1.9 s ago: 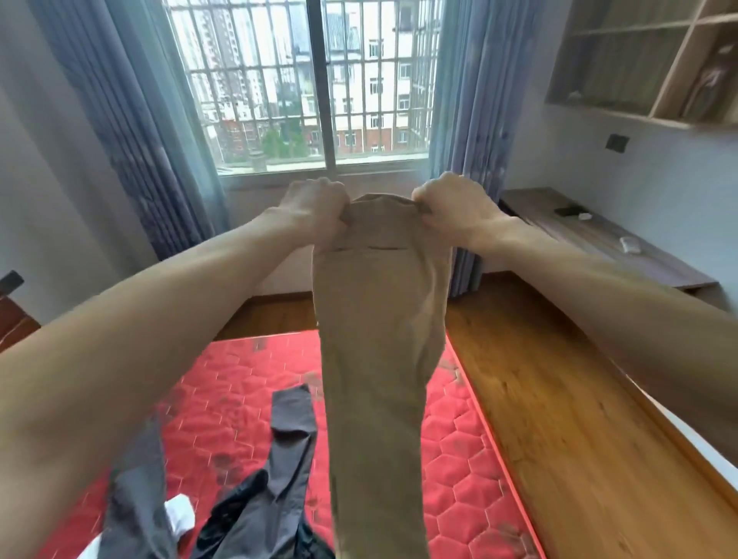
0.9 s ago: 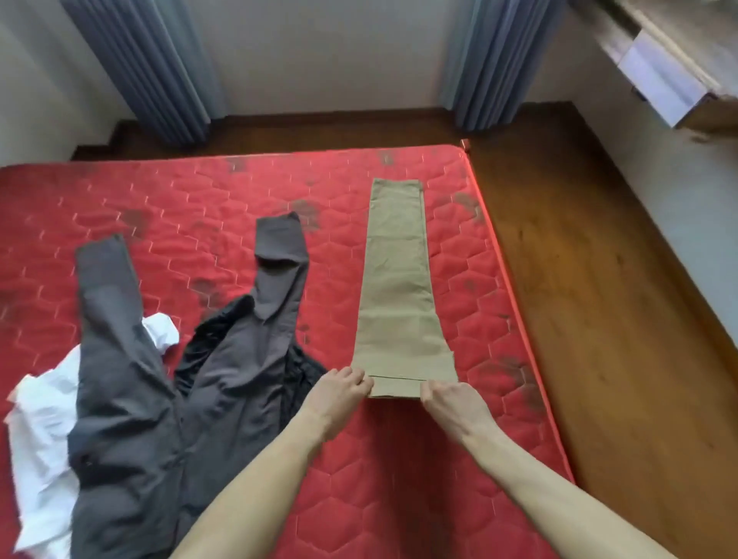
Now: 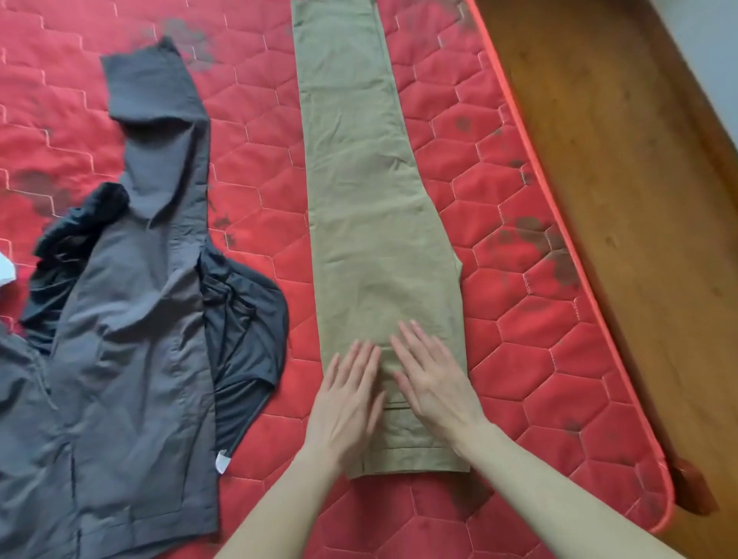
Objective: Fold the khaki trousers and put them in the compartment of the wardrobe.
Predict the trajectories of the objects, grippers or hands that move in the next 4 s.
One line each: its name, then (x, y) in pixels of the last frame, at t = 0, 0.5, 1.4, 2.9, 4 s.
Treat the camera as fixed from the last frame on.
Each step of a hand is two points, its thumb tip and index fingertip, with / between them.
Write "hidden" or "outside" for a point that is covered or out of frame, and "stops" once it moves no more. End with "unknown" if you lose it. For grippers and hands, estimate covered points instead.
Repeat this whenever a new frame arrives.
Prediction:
khaki trousers: (378, 248) (379, 264) (382, 263) stops
left hand: (380, 393)/(373, 351) (372, 408)/(377, 362) (365, 421)/(375, 364) (346, 341)/(343, 347) (309, 393)/(356, 340)
right hand: (397, 366)/(400, 335) (412, 379)/(403, 345) (447, 385)/(427, 362) (459, 335)/(465, 330) (497, 363)/(455, 328)

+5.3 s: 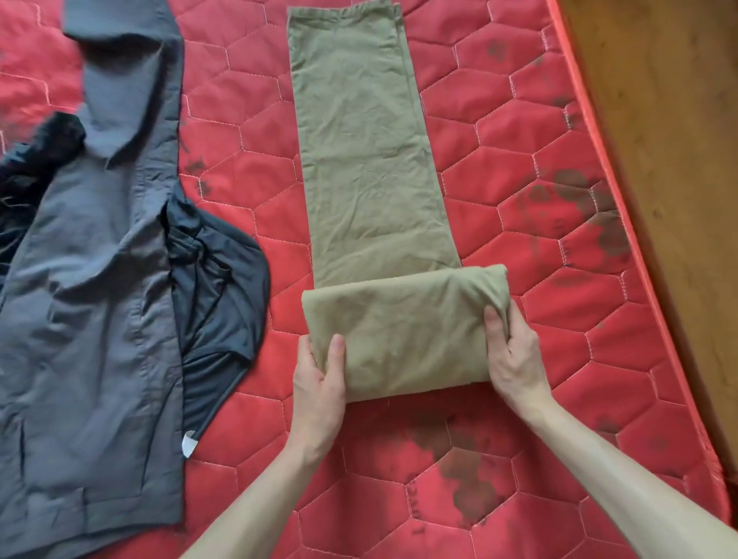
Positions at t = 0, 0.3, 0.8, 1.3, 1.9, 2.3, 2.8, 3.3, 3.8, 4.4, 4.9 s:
khaki trousers: (392, 277) (386, 262) (382, 263) (384, 261) (386, 260) (390, 311) (394, 295) (387, 286) (386, 281) (388, 280) (386, 310)
left hand: (340, 339)/(341, 338) (328, 323)/(319, 343) (334, 317)/(305, 281) (377, 372)/(380, 309) (355, 377)/(369, 322) (334, 415)/(367, 365) (327, 323)/(325, 318) (322, 296)/(314, 313) (361, 337)/(340, 286) (350, 390)/(365, 320) (315, 348)/(292, 319)
right hand: (489, 307)/(483, 290) (467, 283)/(474, 291) (442, 304)/(463, 264) (409, 352)/(418, 289) (462, 376)/(437, 326) (511, 390)/(507, 356) (479, 302)/(478, 289) (467, 278)/(470, 299) (420, 317)/(443, 265) (461, 369)/(437, 290) (479, 334)/(481, 307)

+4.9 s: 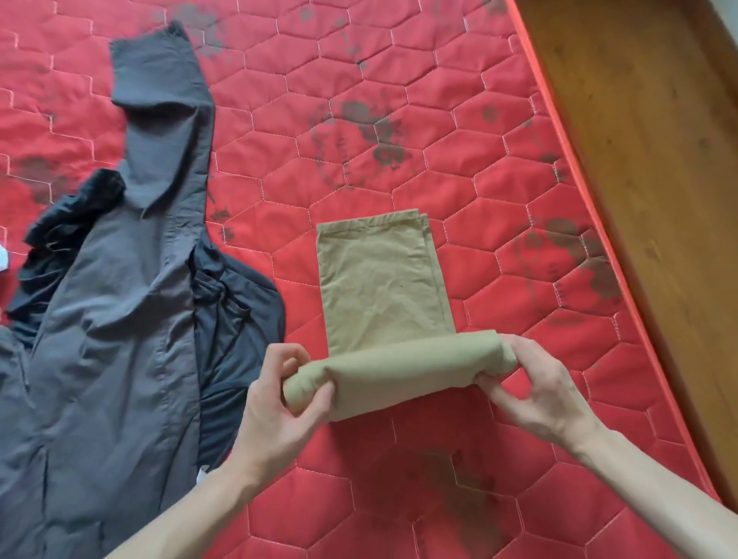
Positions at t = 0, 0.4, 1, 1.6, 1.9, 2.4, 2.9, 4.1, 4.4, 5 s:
khaki trousers: (394, 352) (394, 340) (392, 299) (389, 275) (390, 273) (331, 290) hidden hidden hidden hidden
left hand: (330, 387)/(308, 359) (352, 371)/(333, 336) (328, 308)/(332, 290) (349, 273)/(324, 275) (346, 263)/(331, 271) (244, 270)/(261, 276) unknown
right hand: (481, 375)/(482, 348) (451, 364)/(474, 327) (442, 274)/(459, 266) (430, 237)/(446, 237) (423, 238)/(421, 249) (377, 234)/(375, 245) unknown

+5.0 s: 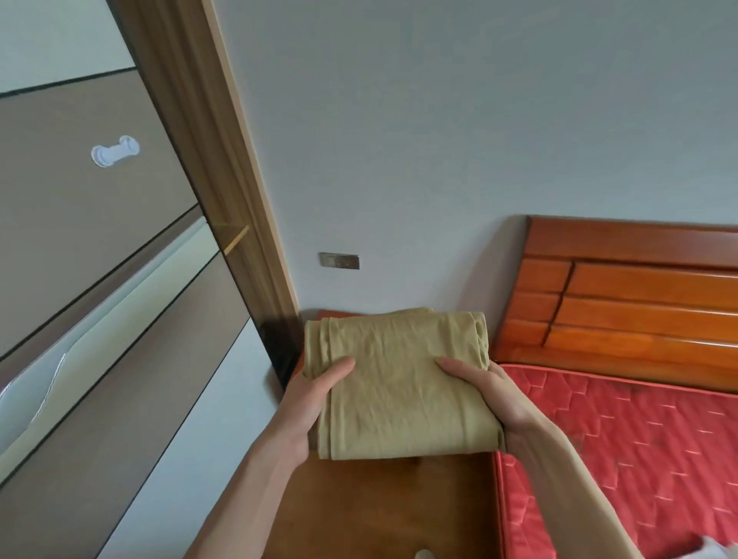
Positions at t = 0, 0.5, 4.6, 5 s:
khaki trousers: (400, 386) (366, 288) hidden (160, 270)
wardrobe sliding door: (98, 311) (98, 311) hidden outside
left hand: (357, 361)/(353, 349) (330, 268)/(326, 275) unknown
right hand: (438, 364)/(435, 362) (389, 265)/(386, 277) unknown

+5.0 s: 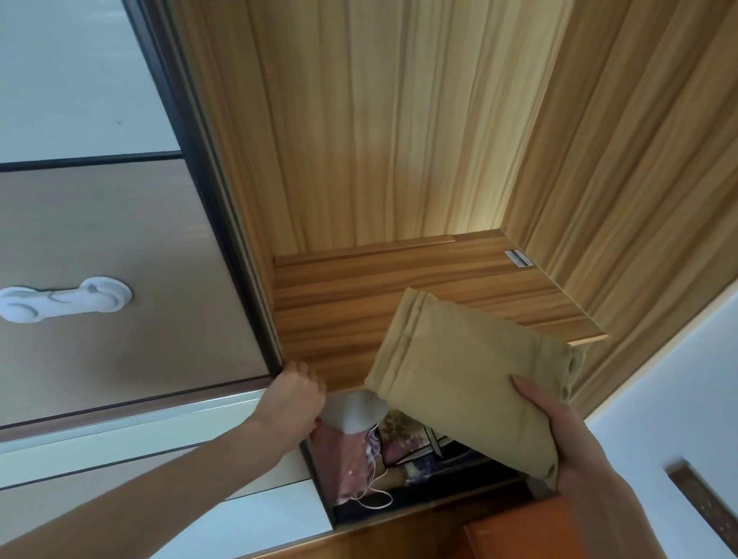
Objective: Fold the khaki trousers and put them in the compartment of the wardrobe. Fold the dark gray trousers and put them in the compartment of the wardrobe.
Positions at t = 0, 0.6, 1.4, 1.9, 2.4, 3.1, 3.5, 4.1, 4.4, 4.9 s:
khaki trousers: (473, 378) (461, 340) (430, 326) (426, 326) (426, 323) (424, 325) (424, 325) hidden hidden hidden
wardrobe sliding door: (121, 346) (158, 353) (158, 353) hidden hidden hidden hidden hidden hidden hidden
left hand: (313, 403)/(306, 382) (388, 298)/(417, 325) (401, 323)/(388, 322) (397, 323)/(374, 324) (412, 328)/(407, 316) (482, 367)/(481, 341) outside/(683, 534) unknown
right hand: (514, 382)/(504, 378) (497, 327)/(488, 327) (460, 305)/(461, 306) (458, 310)/(466, 308) (450, 317)/(450, 299) (558, 399)/(589, 377) outside unknown

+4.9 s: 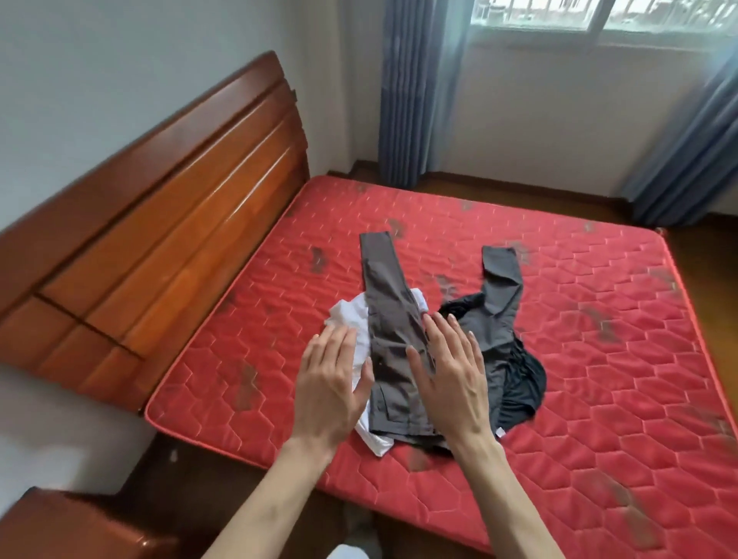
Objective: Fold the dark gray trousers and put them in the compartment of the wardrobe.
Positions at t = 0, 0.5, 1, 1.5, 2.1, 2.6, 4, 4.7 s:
dark gray trousers: (415, 352) (415, 352) (415, 352) (415, 352) (435, 362) (435, 362) (508, 219) (520, 206)
left hand: (366, 359)/(352, 329) (395, 343)/(391, 326) (400, 407)/(402, 394) (388, 435)/(393, 427) (381, 437)/(387, 431) (367, 432)/(382, 423) (453, 148)/(453, 152) (577, 80)/(577, 86)
right hand: (413, 350)/(430, 316) (455, 353)/(468, 326) (453, 426)/(459, 401) (460, 447)/(459, 430) (476, 454)/(469, 439) (481, 447)/(475, 441) (614, 164)/(617, 184) (599, 54)/(561, 83)

